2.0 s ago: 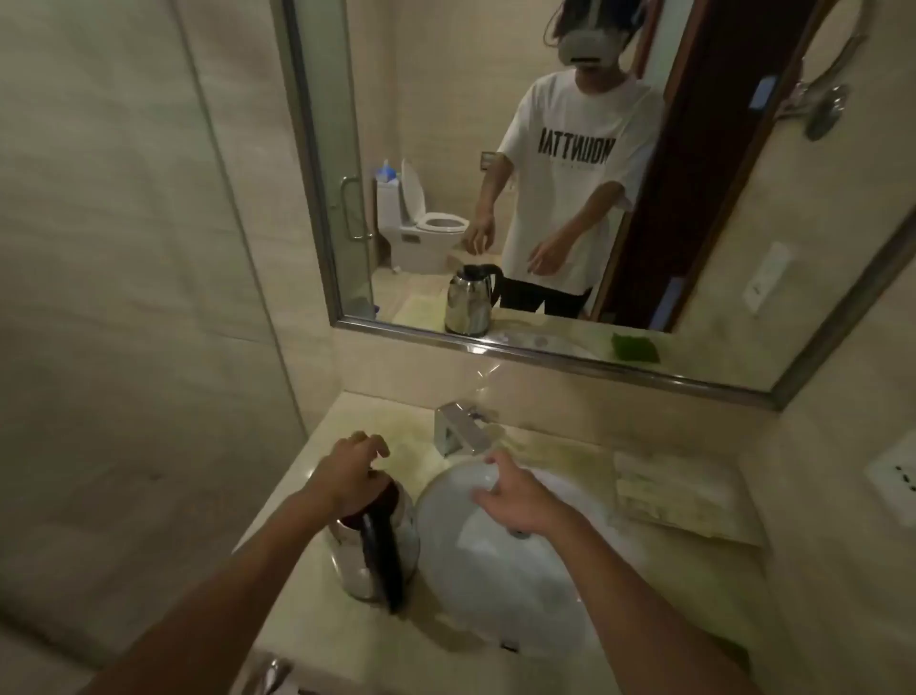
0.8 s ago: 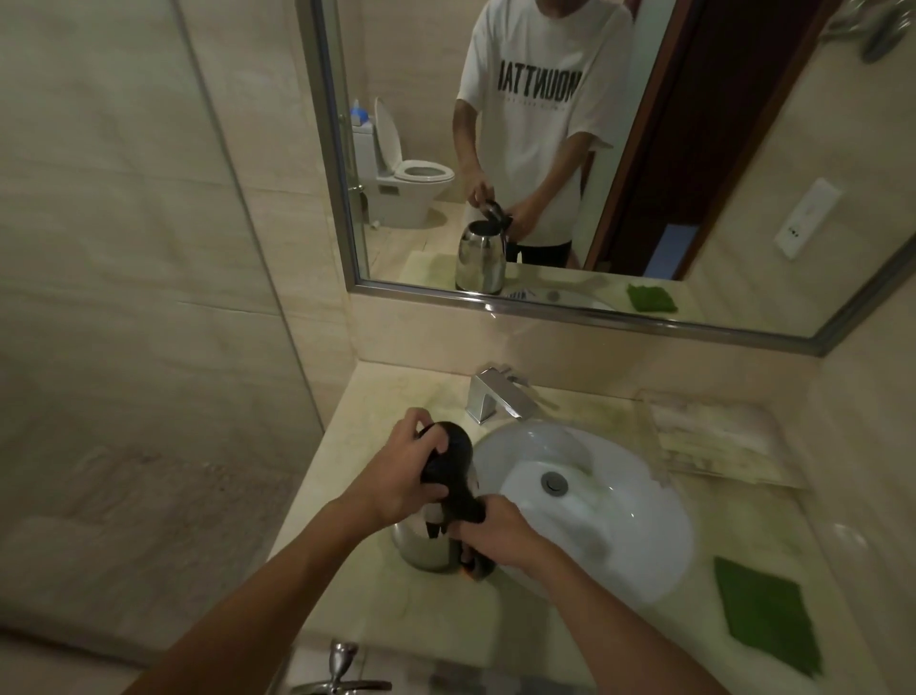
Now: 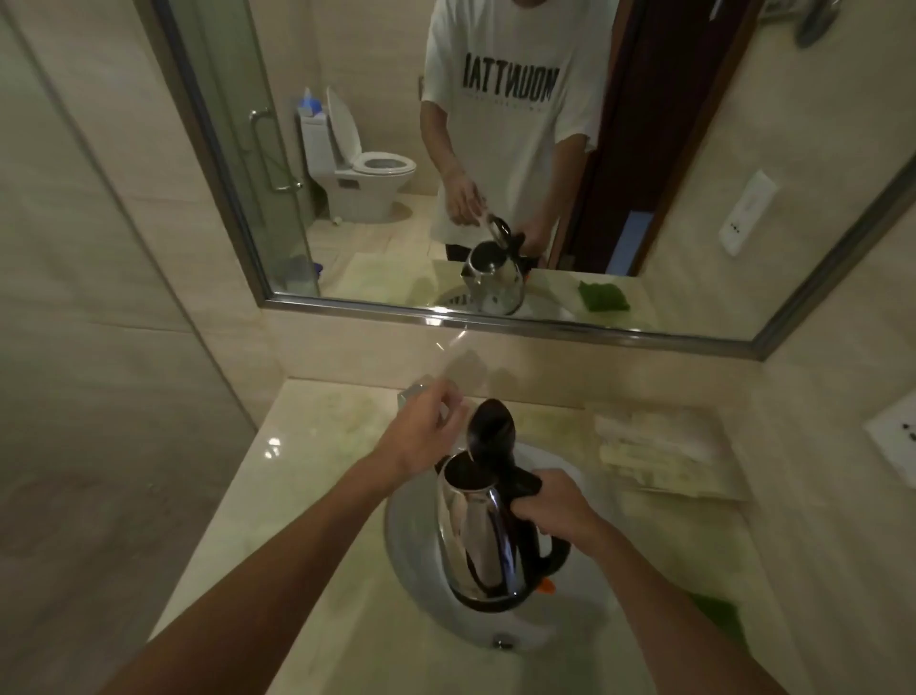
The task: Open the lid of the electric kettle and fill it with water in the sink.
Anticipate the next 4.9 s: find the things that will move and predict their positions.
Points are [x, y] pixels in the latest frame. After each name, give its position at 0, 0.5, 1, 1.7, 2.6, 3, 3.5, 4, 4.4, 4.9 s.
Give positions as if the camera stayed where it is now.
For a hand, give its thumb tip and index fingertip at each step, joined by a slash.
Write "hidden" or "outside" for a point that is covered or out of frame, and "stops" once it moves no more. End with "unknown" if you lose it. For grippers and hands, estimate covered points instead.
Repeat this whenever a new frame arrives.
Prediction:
steel electric kettle with black lid and handle: [484, 530] [501, 505] [468, 494] [459, 486] [459, 489] [460, 490] [458, 491] [462, 487] [464, 486] [468, 479]
left hand: [466, 403]/[460, 409] [456, 409]/[456, 417] [458, 397]/[459, 397] [464, 385]/[459, 390] [447, 396]/[442, 396] [444, 399]/[448, 397] [448, 398]/[450, 386] [449, 412]/[463, 382] [449, 420]/[463, 382] [448, 408]/[462, 388]
right hand: [518, 514]/[518, 510] [525, 498]/[525, 491] [503, 495]/[501, 485] [493, 482]/[492, 478] [491, 486]/[493, 484] [490, 488]/[493, 485] [488, 488]/[492, 485] [493, 486]/[495, 483] [491, 485]/[493, 480] [501, 484]/[502, 480]

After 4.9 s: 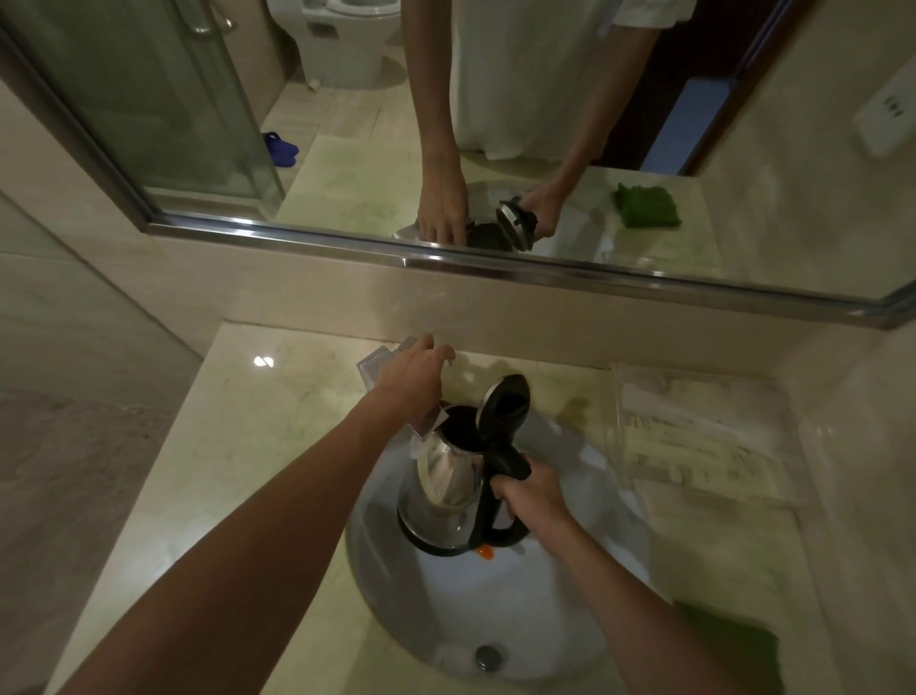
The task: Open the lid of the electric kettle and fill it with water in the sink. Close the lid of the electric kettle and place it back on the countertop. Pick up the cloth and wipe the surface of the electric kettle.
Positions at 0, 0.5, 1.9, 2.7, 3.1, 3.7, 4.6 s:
steel electric kettle with black lid and handle: [451, 484] [483, 509] [301, 632] [281, 658] [293, 648] [287, 632] [287, 632]
green cloth: [736, 648] [736, 648] [736, 648] [736, 648] [736, 648] [736, 648] [687, 641]
left hand: [427, 386]/[448, 354] [441, 412]/[436, 393] [207, 663]/[223, 609] [141, 636]/[212, 617] [166, 622]/[182, 620] [511, 678]/[509, 689] outside
right hand: [495, 490]/[496, 483] [529, 526]/[531, 518] outside outside/[323, 661] [286, 665]/[342, 666] outside outside/[744, 679]

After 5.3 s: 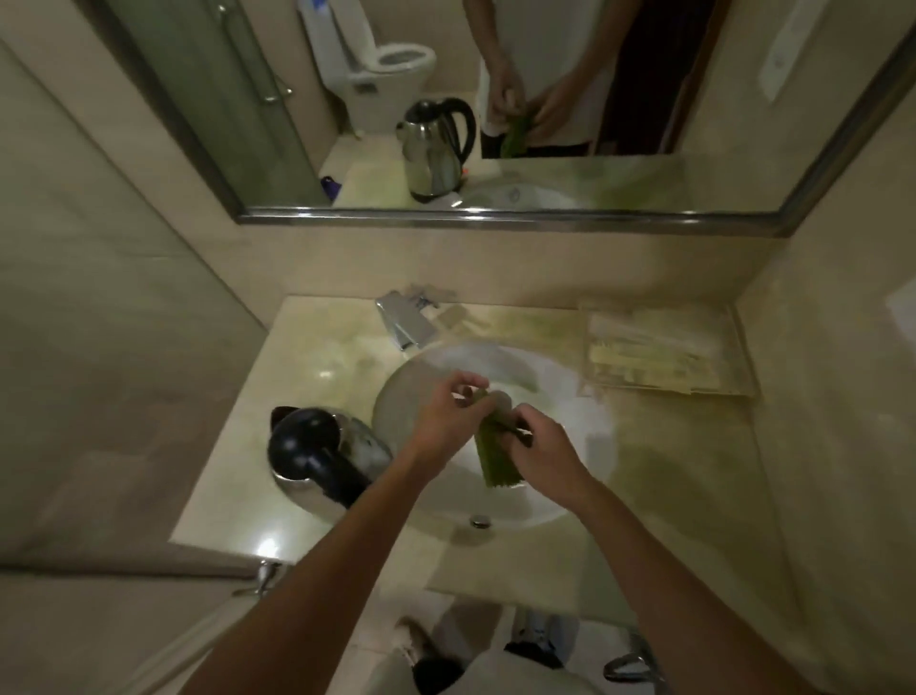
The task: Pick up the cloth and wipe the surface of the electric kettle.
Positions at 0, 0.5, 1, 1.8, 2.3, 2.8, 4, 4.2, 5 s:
steel electric kettle with black lid and handle: [323, 459] [333, 464] [307, 470] [315, 473] [315, 466] [319, 470] [331, 492] [324, 493] [311, 500]
green cloth: [497, 447] [348, 417] [356, 471] [323, 479] [350, 483] [370, 462] [371, 467] [363, 456] [323, 454]
left hand: [495, 396]/[489, 385] [340, 456]/[301, 407] [291, 488]/[302, 414] [293, 487]/[302, 407] [292, 488]/[307, 407] [296, 486]/[302, 397] [275, 501]/[282, 444] [280, 489]/[282, 431] [266, 413]/[284, 412]
right hand: [503, 432]/[501, 432] [358, 417]/[351, 405] [367, 488]/[350, 492] [322, 504]/[320, 463] [358, 487]/[351, 466] [373, 472]/[372, 451] [388, 476]/[365, 470] [398, 466]/[362, 473] [353, 450]/[320, 463]

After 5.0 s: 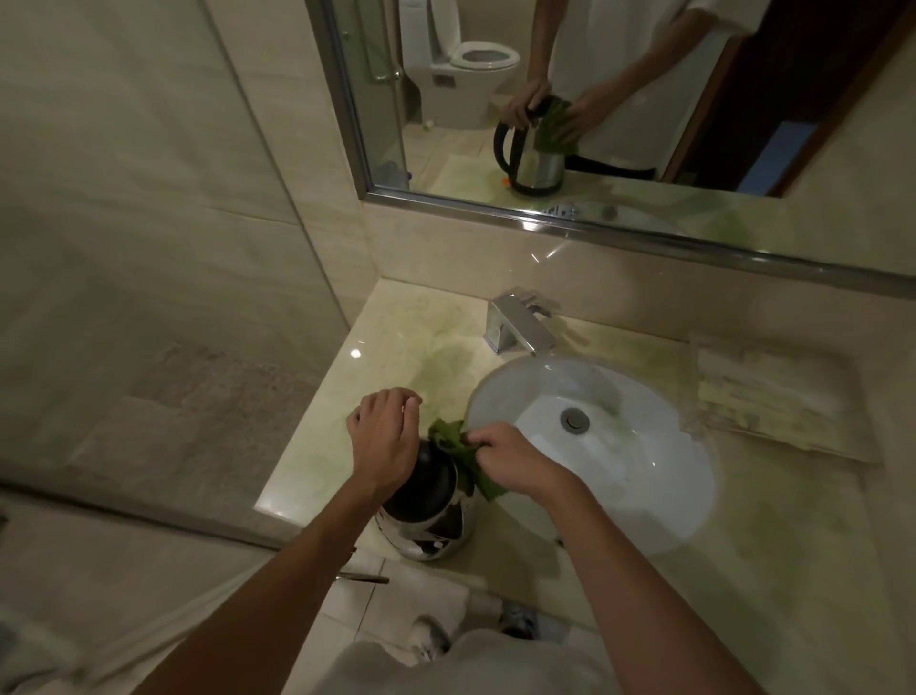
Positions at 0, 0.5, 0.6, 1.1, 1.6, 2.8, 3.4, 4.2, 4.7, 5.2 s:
steel electric kettle with black lid and handle: [424, 496] [424, 500] [423, 500] [424, 500] [426, 500] [428, 501] [431, 481] [432, 472] [413, 468] [403, 473]
green cloth: [464, 454] [477, 466] [457, 451] [457, 449] [450, 444] [457, 461] [468, 462] [434, 423] [425, 403] [375, 424]
left hand: [409, 402]/[421, 403] [390, 422]/[409, 404] [390, 420]/[410, 404] [388, 416]/[410, 397] [389, 417]/[409, 393] [386, 419]/[410, 397] [413, 392]/[437, 378] [460, 496]/[414, 421] [399, 502]/[378, 440] [380, 503]/[367, 448]
right hand: [488, 455]/[464, 464] [502, 475]/[474, 484] [491, 453]/[456, 455] [473, 462]/[449, 464] [436, 405]/[432, 440] [448, 432]/[429, 451] [465, 429]/[450, 436] [441, 421]/[429, 396] [427, 403]/[418, 389] [381, 402]/[391, 420]

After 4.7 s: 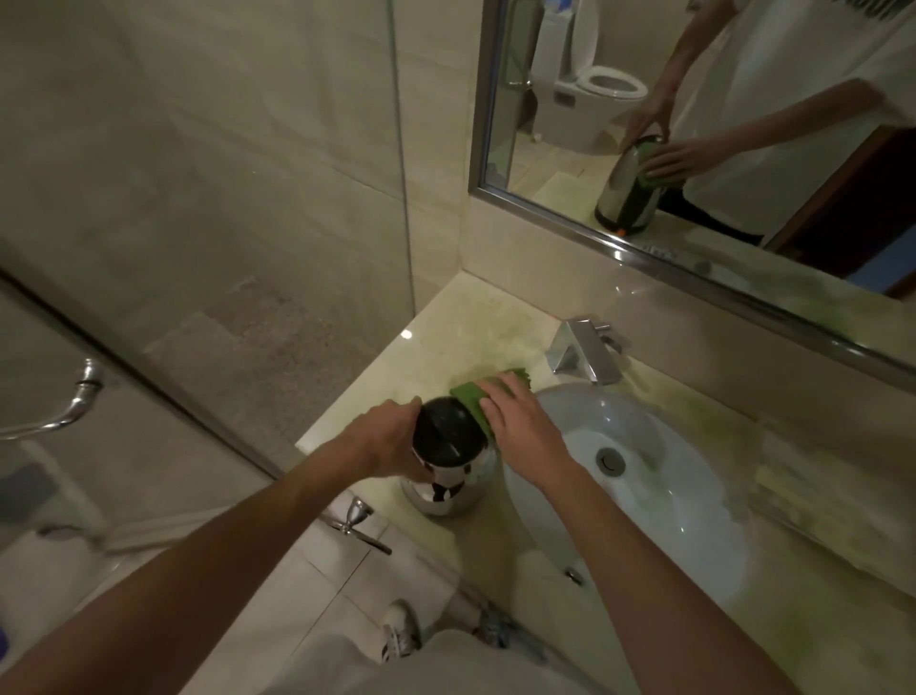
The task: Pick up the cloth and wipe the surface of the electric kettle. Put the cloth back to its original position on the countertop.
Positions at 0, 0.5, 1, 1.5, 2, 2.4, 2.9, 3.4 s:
green cloth: [484, 397] [433, 402] [470, 402] [510, 420] [489, 381] [574, 461] [763, 641] outside
left hand: [437, 480]/[430, 418] [419, 475]/[418, 423] [418, 474]/[416, 430] [460, 465]/[434, 406] [461, 459]/[429, 375] [559, 430]/[561, 427] [715, 588]/[710, 580] [780, 666]/[777, 659]
right hand: [486, 398]/[479, 383] [445, 383]/[447, 403] [478, 408]/[469, 390] [525, 391]/[495, 403] [500, 370]/[489, 384] [576, 431]/[571, 441] [802, 645]/[809, 670] outside

